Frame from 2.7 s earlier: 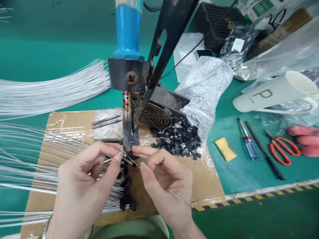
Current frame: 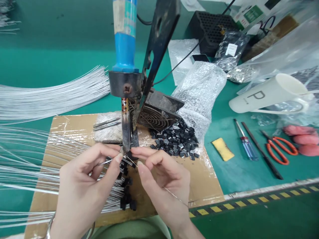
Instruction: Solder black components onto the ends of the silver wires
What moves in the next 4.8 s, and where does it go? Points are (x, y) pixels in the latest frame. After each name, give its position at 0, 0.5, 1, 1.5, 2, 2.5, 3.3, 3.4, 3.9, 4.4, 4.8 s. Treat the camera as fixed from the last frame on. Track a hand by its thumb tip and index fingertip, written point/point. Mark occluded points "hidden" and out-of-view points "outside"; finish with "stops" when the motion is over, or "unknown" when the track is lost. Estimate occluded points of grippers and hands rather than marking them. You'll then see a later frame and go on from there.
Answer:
thin solder wire: (163, 187) (163, 188) (163, 188) (163, 189) (163, 190) (162, 190) (159, 192) stops
right hand: (136, 166)/(143, 176) (136, 166)/(143, 176) (135, 166)/(141, 176) (136, 165)/(141, 176) (136, 164)/(141, 177) (136, 165)/(141, 178) (134, 168)/(138, 178) (134, 167)/(137, 178) stops

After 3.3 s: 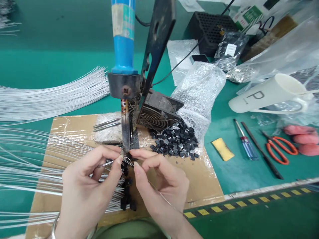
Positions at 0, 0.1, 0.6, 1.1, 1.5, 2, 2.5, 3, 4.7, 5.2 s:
thin solder wire: (159, 192) (158, 192) (158, 192) (158, 192) (158, 192) (158, 191) (158, 192) (206, 162) (170, 182) (161, 192)
silver wires with connector end: (105, 165) (105, 165) (104, 166) (104, 166) (104, 166) (104, 166) (105, 167) (89, 175) hidden hidden
small bunch of silver wires: hidden hidden hidden hidden hidden hidden hidden hidden (58, 173) (81, 180)
left hand: (119, 159)/(121, 164) (119, 159)/(120, 163) (120, 159)/(123, 163) (121, 159)/(122, 163) (120, 159)/(122, 164) (120, 160)/(122, 165) (121, 161)/(123, 167) (104, 166)/(107, 164) (86, 158)/(77, 170) unknown
right hand: (134, 168)/(137, 179) (134, 168)/(137, 179) (133, 169)/(136, 178) (133, 167)/(136, 177) (133, 167)/(136, 177) (133, 167)/(134, 175) (134, 168)/(135, 178) (223, 156)/(195, 151) (158, 176)/(154, 190) (127, 185)/(135, 197)

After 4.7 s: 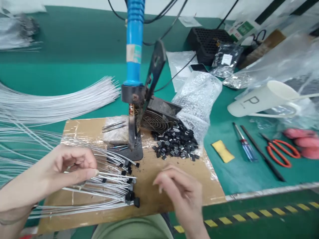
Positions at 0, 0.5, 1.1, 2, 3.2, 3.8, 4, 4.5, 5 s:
thin solder wire: (172, 179) (164, 188) (159, 194) (162, 183) (164, 181) (165, 180) stops
small bunch of silver wires: (75, 166) (93, 173) (113, 190) (113, 176) (114, 179) (115, 177) stops
right hand: (161, 173)/(157, 187) (132, 180)/(140, 192) (134, 184)/(138, 196) (139, 168)/(131, 170) (136, 175)/(135, 177) (138, 170)/(135, 176) (139, 170)/(136, 176) stops

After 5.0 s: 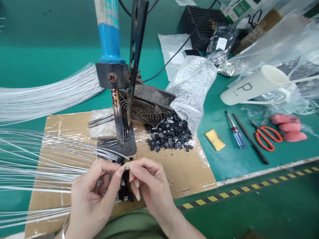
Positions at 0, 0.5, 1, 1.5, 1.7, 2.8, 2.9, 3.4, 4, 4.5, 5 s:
thin solder wire: (159, 175) (160, 177) (155, 176) (154, 177) (154, 177) (156, 178) (155, 178) (175, 166) (174, 175) (161, 175) (158, 179)
small black component: hidden hidden hidden hidden hidden hidden hidden (149, 140) (147, 149) (132, 159) (126, 164)
left hand: (118, 169)/(120, 174) (119, 170)/(119, 175) (116, 166)/(116, 171) (117, 169)/(117, 172) (117, 168)/(117, 173) (117, 171)/(116, 175) (118, 170)/(116, 175) (115, 166)/(116, 164) (115, 165)/(116, 168) (116, 165)/(116, 165) (119, 167)/(119, 170)
right hand: (132, 166)/(128, 171) (132, 165)/(129, 172) (130, 164)/(123, 165) (127, 167)/(123, 168) (127, 167)/(124, 169) (130, 167)/(125, 171) (129, 167)/(124, 171) (152, 143)/(148, 143) (149, 149)/(145, 150) (133, 159)/(130, 157) (124, 168)/(124, 170)

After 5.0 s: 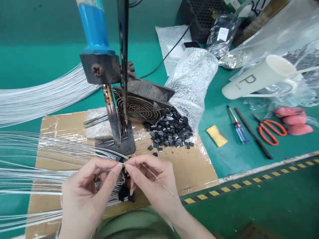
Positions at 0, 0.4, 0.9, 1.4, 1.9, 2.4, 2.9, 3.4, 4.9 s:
thin solder wire: (158, 179) (157, 181) (160, 177) (160, 178) (150, 165) (157, 184) (155, 179) (154, 176) (155, 177)
small bunch of silver wires: (103, 173) (103, 173) (105, 174) (105, 174) (103, 169) (102, 165) (100, 160) (98, 157) (97, 158)
small black component: (125, 164) (124, 165) (125, 164) (125, 164) (123, 161) (121, 157) (118, 151) stops
left hand: (117, 168)/(118, 171) (117, 166)/(117, 170) (121, 168)/(122, 173) (122, 168)/(123, 176) (119, 163)/(121, 168) (118, 160)/(119, 165) (116, 154)/(117, 158) (114, 152)/(114, 154) (114, 153)/(114, 155)
right hand: (122, 168)/(123, 171) (122, 169)/(124, 173) (128, 164)/(126, 166) (127, 163)/(124, 166) (152, 161)/(144, 153) (135, 168)/(140, 176) (131, 162)/(136, 170) (131, 159)/(136, 168) (130, 159)/(135, 167)

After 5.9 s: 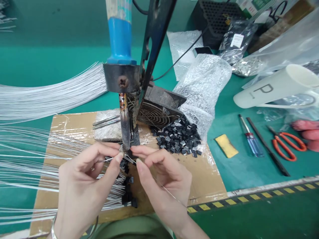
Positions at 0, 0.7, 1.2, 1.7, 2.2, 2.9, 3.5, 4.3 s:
right hand: (136, 163)/(141, 173) (135, 162)/(139, 173) (135, 162)/(139, 172) (136, 162)/(138, 172) (135, 161)/(137, 171) (134, 163)/(136, 172) (134, 163)/(134, 171) (133, 163)/(133, 170)

